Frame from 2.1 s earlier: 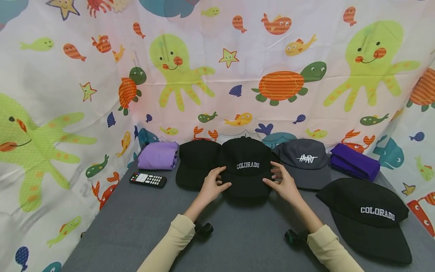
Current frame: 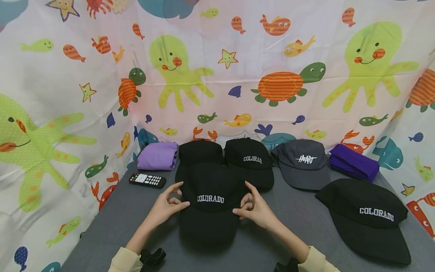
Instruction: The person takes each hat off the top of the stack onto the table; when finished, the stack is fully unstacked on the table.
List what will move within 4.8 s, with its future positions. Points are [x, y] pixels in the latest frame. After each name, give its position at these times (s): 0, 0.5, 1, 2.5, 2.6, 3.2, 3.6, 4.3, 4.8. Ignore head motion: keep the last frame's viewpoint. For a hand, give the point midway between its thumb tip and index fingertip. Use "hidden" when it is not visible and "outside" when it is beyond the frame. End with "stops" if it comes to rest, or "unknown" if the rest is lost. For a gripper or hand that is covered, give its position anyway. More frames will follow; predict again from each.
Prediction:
black COLORADO cap: [211, 202] [199, 210] [184, 220] [157, 216] stops
left hand: [188, 191] [176, 199] [163, 209] [139, 211] [139, 210] [139, 208] [139, 200] [149, 193] [166, 187]
right hand: [241, 193] [229, 201] [216, 209] [190, 209] [189, 209] [191, 206] [196, 202] [214, 192] [230, 184]

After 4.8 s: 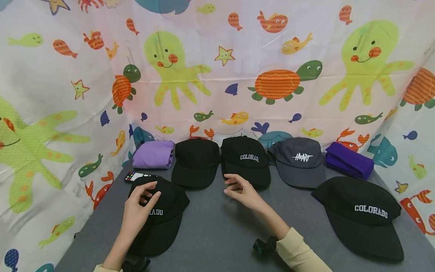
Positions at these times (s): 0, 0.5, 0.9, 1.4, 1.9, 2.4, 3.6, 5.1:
black COLORADO cap: [245, 161] [245, 161] [245, 161] [245, 161] [245, 161] [246, 161] [246, 165] [256, 183]
left hand: [161, 187] [190, 188] [207, 185] [224, 179] [231, 172] [234, 167] [227, 166] [232, 173]
right hand: [226, 183] [243, 179] [252, 176] [259, 174] [265, 171] [266, 167] [269, 170] [284, 178]

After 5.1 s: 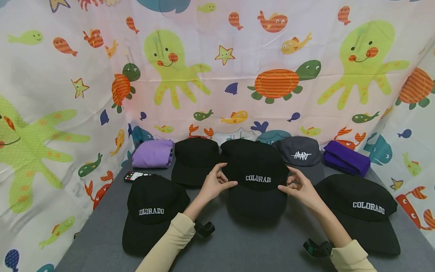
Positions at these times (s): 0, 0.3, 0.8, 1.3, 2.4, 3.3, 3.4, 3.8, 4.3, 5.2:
black COLORADO cap: [256, 181] [262, 185] [273, 196] [285, 205] [307, 217] stops
left hand: [233, 172] [237, 176] [246, 185] [256, 195] [276, 206] [271, 205] [270, 205] [263, 200] [255, 194] [237, 176]
right hand: [284, 176] [290, 180] [301, 191] [314, 202] [335, 214] [333, 213] [333, 212] [325, 202] [304, 192] [262, 180]

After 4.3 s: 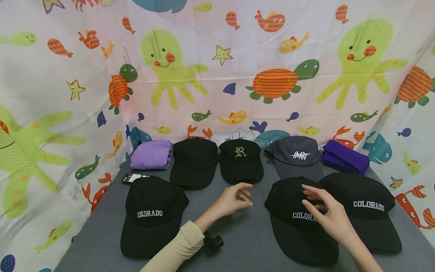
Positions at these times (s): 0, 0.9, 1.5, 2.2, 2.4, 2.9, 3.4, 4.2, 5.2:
black cap with gold R: [241, 160] [241, 160] [241, 160] [241, 160] [241, 160] [242, 160] [241, 161] [240, 165] [237, 180]
left hand: [254, 194] [236, 176] [233, 168] [232, 163] [232, 162] [232, 161] [232, 161] [229, 165] [221, 177]
right hand: [303, 192] [261, 180] [251, 167] [252, 162] [253, 161] [255, 159] [256, 157] [256, 161] [260, 176]

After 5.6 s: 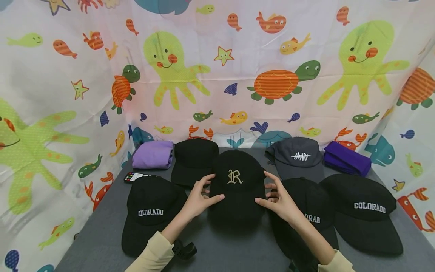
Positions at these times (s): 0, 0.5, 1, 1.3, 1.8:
black cap with gold R: [237, 188] [235, 202] [236, 218] [237, 225] [233, 221]
left hand: [221, 184] [217, 195] [215, 210] [214, 218] [214, 212]
right hand: [262, 184] [261, 198] [264, 214] [267, 222] [260, 217]

